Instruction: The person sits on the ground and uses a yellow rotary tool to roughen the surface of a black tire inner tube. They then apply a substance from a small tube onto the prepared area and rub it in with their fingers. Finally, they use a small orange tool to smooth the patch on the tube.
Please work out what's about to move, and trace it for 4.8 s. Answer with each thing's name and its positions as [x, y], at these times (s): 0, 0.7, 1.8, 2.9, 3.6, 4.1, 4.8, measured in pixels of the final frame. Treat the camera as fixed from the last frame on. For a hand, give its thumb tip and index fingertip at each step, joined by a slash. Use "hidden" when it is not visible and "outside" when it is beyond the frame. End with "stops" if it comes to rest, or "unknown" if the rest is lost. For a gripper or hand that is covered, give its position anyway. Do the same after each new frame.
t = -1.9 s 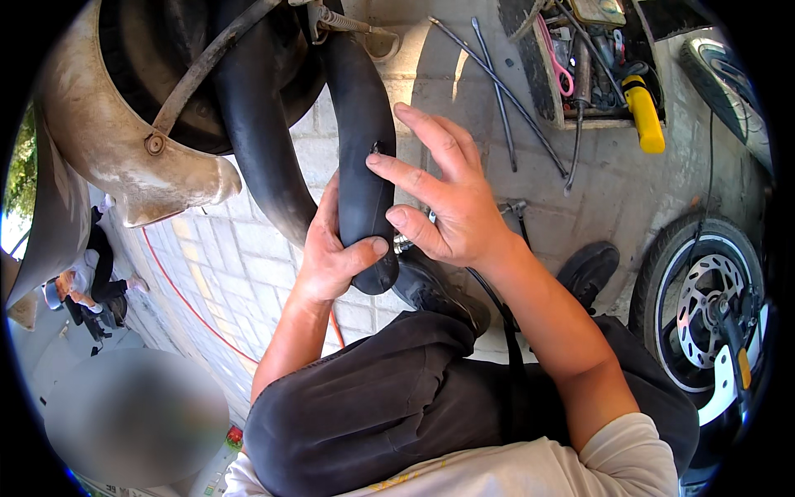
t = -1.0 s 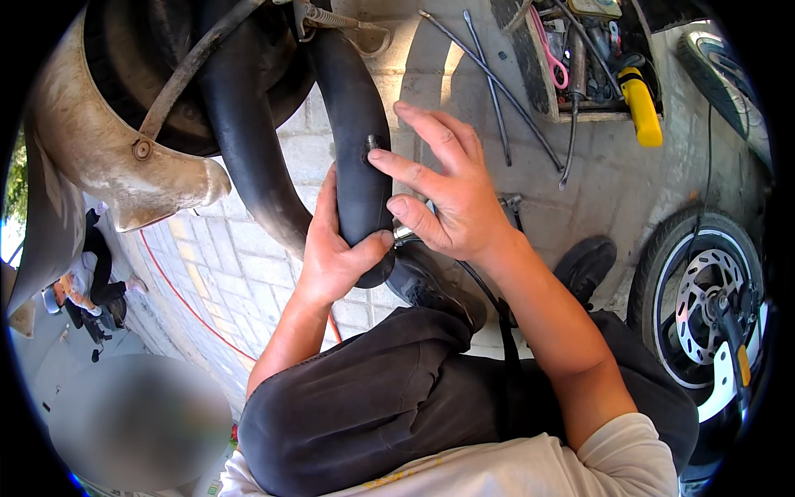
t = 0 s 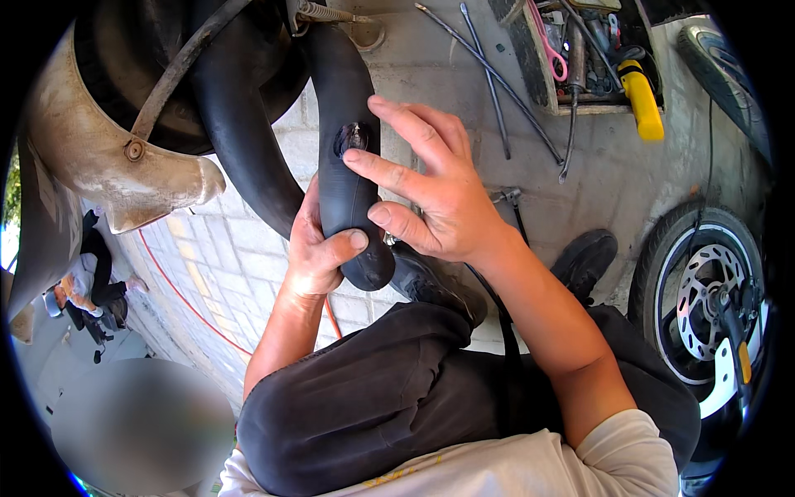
left hand: [367, 234]/[353, 163] [377, 235]/[350, 158] [369, 236]/[355, 162] [354, 238]/[353, 170] [376, 234]/[354, 159] [366, 234]/[355, 167] [335, 242]/[354, 185]
right hand: [374, 203]/[361, 153] [373, 194]/[367, 149] [366, 189]/[360, 140] [376, 201]/[362, 146] [368, 190]/[358, 139] [374, 194]/[360, 133] [360, 205]/[345, 144]

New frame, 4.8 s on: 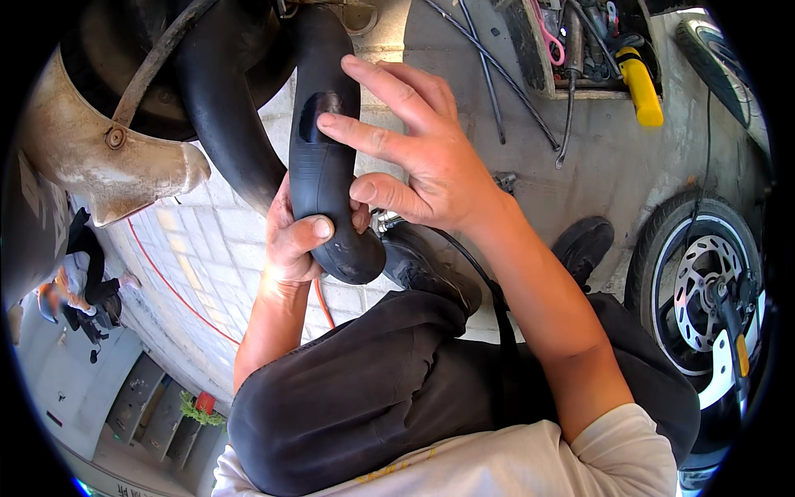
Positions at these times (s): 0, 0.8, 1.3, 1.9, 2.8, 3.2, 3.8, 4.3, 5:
black rubber inner tube: [323, 139] [343, 123] [325, 134] [344, 125] [392, 111] [392, 96] [424, 91] [397, 96] [382, 94]
left hand: [326, 226]/[346, 168] [365, 219]/[346, 145] [336, 224]/[348, 161] [375, 204]/[327, 140] [404, 183]/[366, 117] [431, 127]/[391, 105] [455, 122]/[413, 98] [430, 141]/[372, 120] [410, 140]/[353, 123]
right hand: [352, 187]/[336, 123] [351, 189]/[342, 129] [356, 195]/[341, 118] [350, 219]/[352, 168] outside/[579, 0] outside outside outside outside

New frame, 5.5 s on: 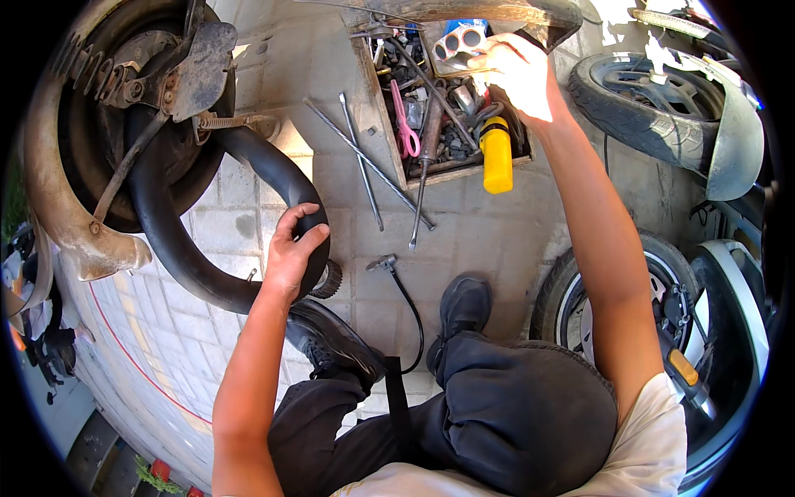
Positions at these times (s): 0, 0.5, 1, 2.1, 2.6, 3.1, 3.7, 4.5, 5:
black rubber inner tube: [292, 184] [306, 181] [306, 181] [312, 184] [315, 179] [319, 180] [309, 188] [309, 179] [308, 181]
foil sheet of tire patches: [457, 41] [358, 207] [364, 228] [348, 225] [424, 51] [399, 40] stops
round orange and black tire patch: hidden hidden hidden [326, 233] [335, 221] [338, 221] [328, 231] [326, 214] [339, 211]
left hand: [324, 228]/[315, 213] [365, 243]/[342, 222] [338, 226]/[345, 220] [322, 215]/[339, 225] [324, 204]/[343, 219] [325, 207]/[344, 220] [316, 212]/[337, 223] [311, 203]/[337, 208] [336, 218]/[342, 226]
right hand: [489, 50]/[476, 50] [358, 213]/[357, 220] [348, 200]/[344, 225] [342, 233]/[341, 226] [422, 54]/[420, 56] [441, 24]/[451, 10] [450, 19]/[452, 11] [345, 226]/[338, 214] [348, 202]/[348, 210]

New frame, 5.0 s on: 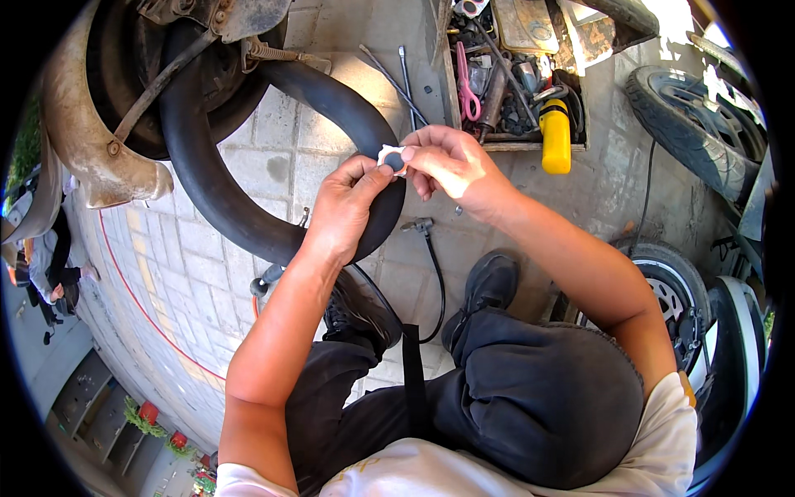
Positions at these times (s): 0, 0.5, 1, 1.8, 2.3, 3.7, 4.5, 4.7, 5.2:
black rubber inner tube: [364, 124] [367, 125] [364, 128] [364, 127] [369, 131] [346, 138] [285, 152] [287, 154] [283, 163]
round orange and black tire patch: [393, 160] [392, 166] [386, 168] [387, 165] [390, 171] [411, 116] [475, 204] [391, 73] [218, 312]
small silver foil patch backing: hidden hidden hidden [402, 175] hidden [441, 165] stops
left hand: [389, 167]/[393, 178] [384, 173]/[388, 181] [389, 166]/[394, 171] [390, 171]/[393, 174] [398, 183]/[395, 185] [376, 168]/[324, 135] [290, 216]/[297, 192] [286, 219]/[300, 196] [274, 216]/[288, 197]
right hand: [405, 153]/[402, 162] [423, 145]/[417, 144] [405, 168]/[404, 163] [402, 163]/[399, 167] [403, 174]/[399, 174] [426, 105]/[423, 115] [482, 195]/[481, 201] [407, 68]/[403, 73] [252, 235]/[244, 234]

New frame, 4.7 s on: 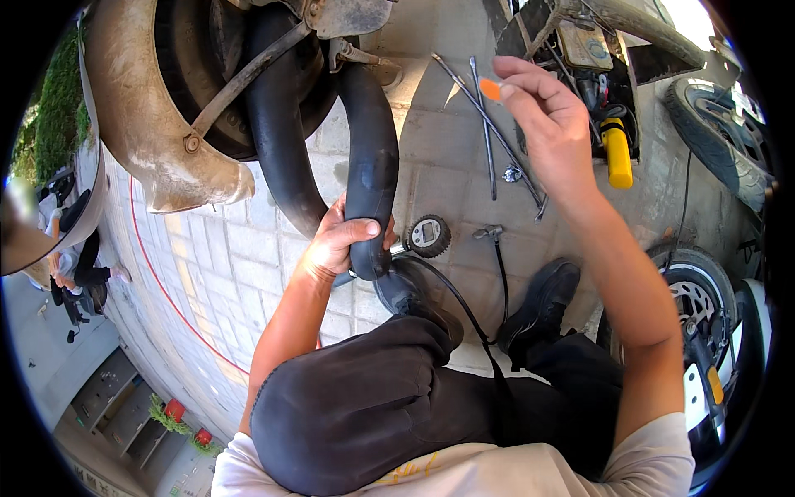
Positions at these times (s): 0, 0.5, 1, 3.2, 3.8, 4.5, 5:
black rubber inner tube: [373, 162] [365, 169] [370, 166] [377, 160] [359, 178] [351, 181] [350, 187]
round orange and black tire patch: [491, 89] [335, 329] [524, 97] hidden [334, 328] [306, 278] [393, 178]
left hand: [376, 227]/[384, 203] [360, 224]/[367, 204] [372, 230]/[382, 207] [411, 196]/[380, 149] [366, 243]/[365, 209] [354, 246]/[365, 228] [351, 244]/[359, 214]
right hand: [507, 87]/[500, 91] [373, 246]/[360, 245] [535, 98]/[530, 90] unknown

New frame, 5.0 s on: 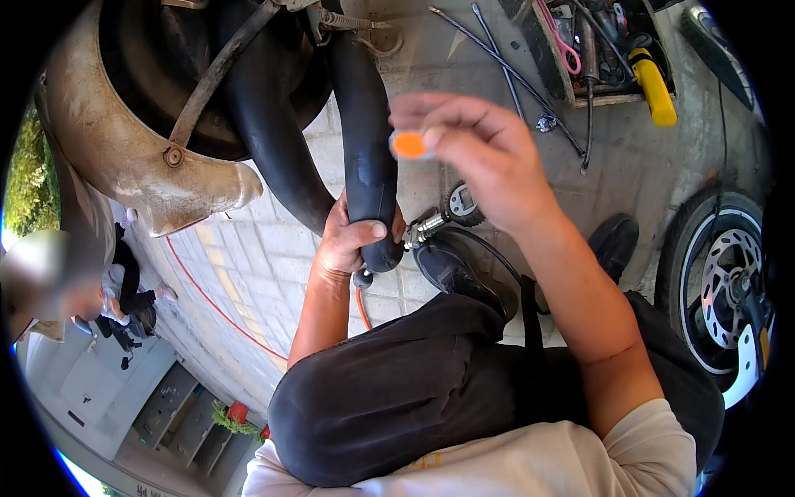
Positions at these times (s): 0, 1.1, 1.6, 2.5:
round orange and black tire patch: [411, 144] [394, 172] [498, 79] [356, 329]
right hand: [443, 170]/[432, 170] [444, 143]/[429, 134] [505, 90]/[494, 81] [378, 262]/[365, 262]

